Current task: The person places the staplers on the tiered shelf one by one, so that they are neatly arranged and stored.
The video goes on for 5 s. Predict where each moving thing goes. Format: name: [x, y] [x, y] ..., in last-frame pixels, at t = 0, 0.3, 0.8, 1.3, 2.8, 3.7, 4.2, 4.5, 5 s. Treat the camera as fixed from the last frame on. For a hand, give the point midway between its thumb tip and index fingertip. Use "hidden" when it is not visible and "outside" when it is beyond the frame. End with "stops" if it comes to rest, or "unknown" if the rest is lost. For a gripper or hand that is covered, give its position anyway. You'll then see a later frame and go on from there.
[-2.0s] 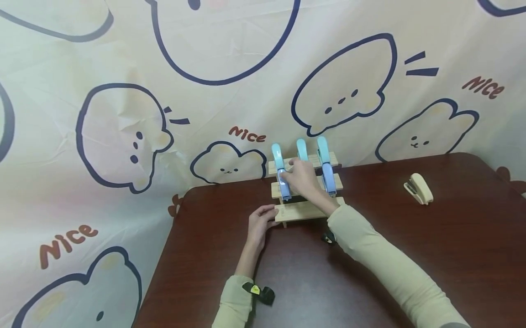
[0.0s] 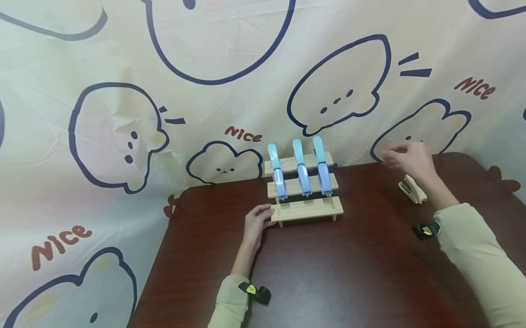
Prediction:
cream stapler: [413, 190] [413, 190] [413, 190] [412, 188] [409, 184] [382, 181] [360, 193] [351, 198] [342, 205]
right hand: [377, 152] [387, 156] [409, 164] [409, 175] [406, 178] [378, 171] [355, 184] [345, 189] [336, 197]

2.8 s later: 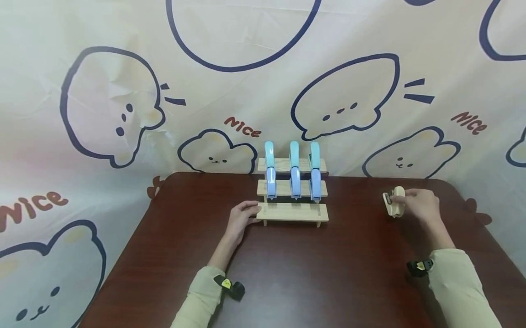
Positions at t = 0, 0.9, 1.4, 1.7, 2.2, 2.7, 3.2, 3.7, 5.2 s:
cream stapler: [395, 202] [372, 195] [349, 203] [339, 207] [329, 212] [324, 215] [322, 216] [319, 216] [317, 213]
right hand: [392, 197] [368, 186] [344, 194] [333, 198] [323, 205] [318, 207] [315, 208] [311, 210] [311, 204]

